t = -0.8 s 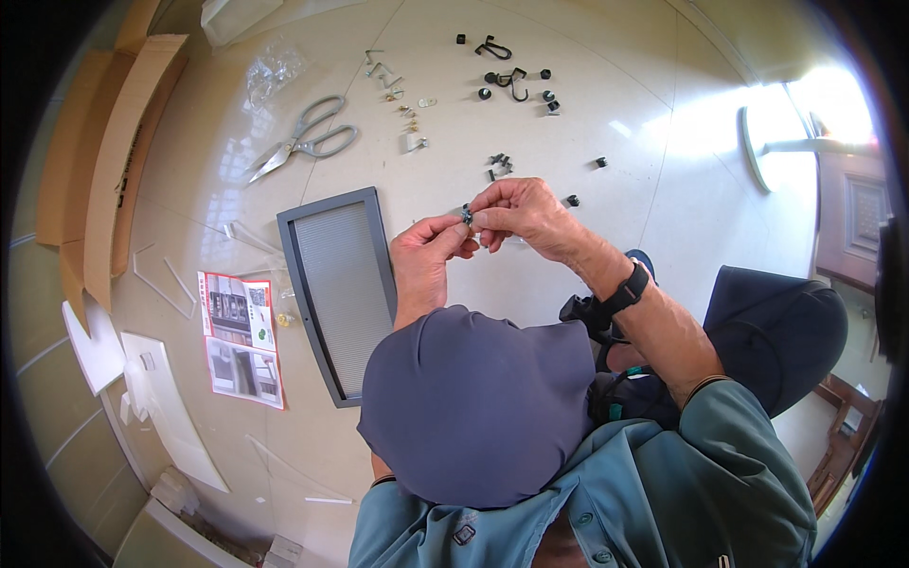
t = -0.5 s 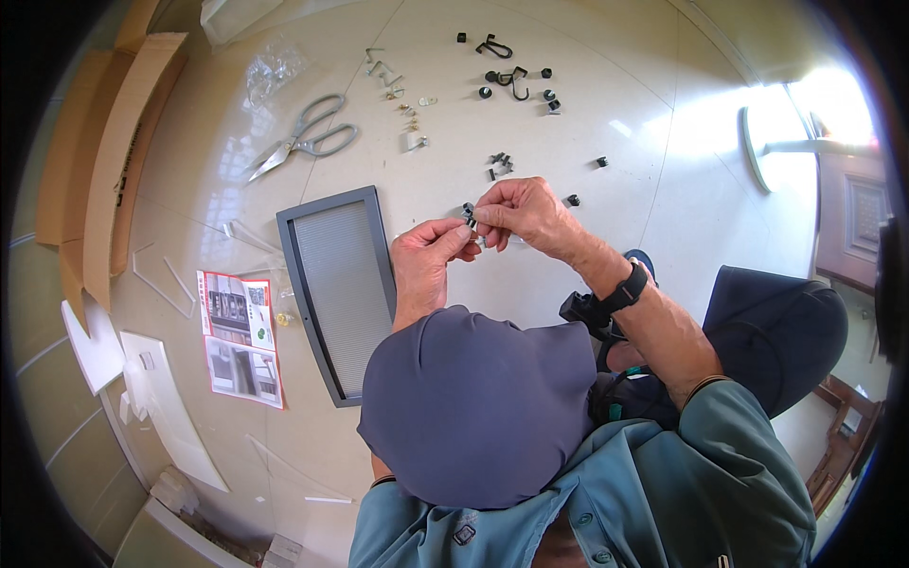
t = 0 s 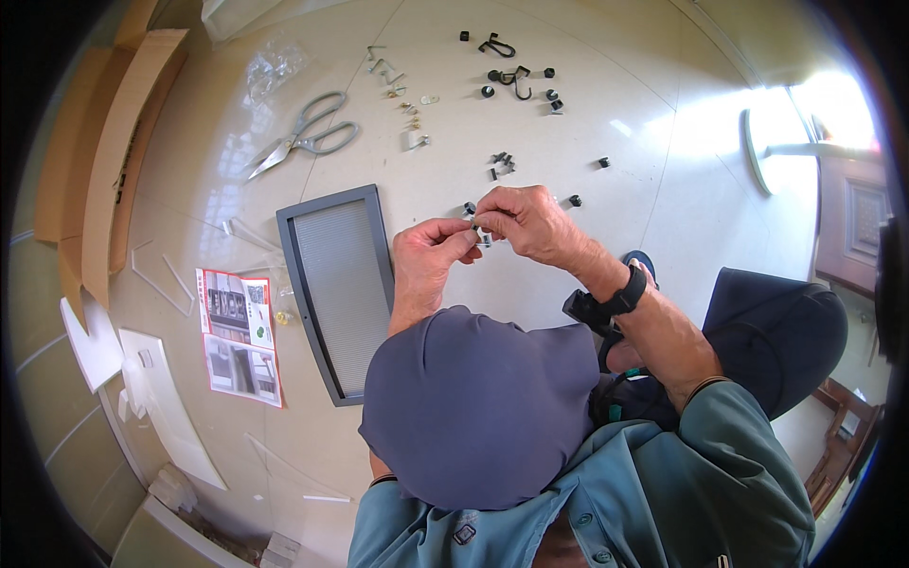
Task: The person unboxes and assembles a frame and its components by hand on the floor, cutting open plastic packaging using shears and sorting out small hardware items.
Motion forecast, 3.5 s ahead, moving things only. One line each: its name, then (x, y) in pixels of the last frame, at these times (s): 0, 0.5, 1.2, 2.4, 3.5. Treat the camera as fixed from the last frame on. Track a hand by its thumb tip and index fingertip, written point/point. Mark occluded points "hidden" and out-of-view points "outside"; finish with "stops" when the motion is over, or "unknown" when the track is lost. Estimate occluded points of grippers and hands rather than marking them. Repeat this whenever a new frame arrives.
gray rectangular mesh frame: (341, 290) (341, 290) (341, 290) (341, 290) (336, 317)
small metal bracket: (481, 234) (483, 232) (474, 241) (455, 275) (423, 325)
left hand: (470, 231)/(472, 226) (477, 230)/(472, 231) (470, 239)/(466, 243) (357, 293)/(345, 285) (308, 327)/(306, 318)
right hand: (483, 217)/(483, 219) (487, 213)/(488, 216) (476, 226)/(476, 234) (449, 261)/(454, 263) (415, 314)/(416, 314)

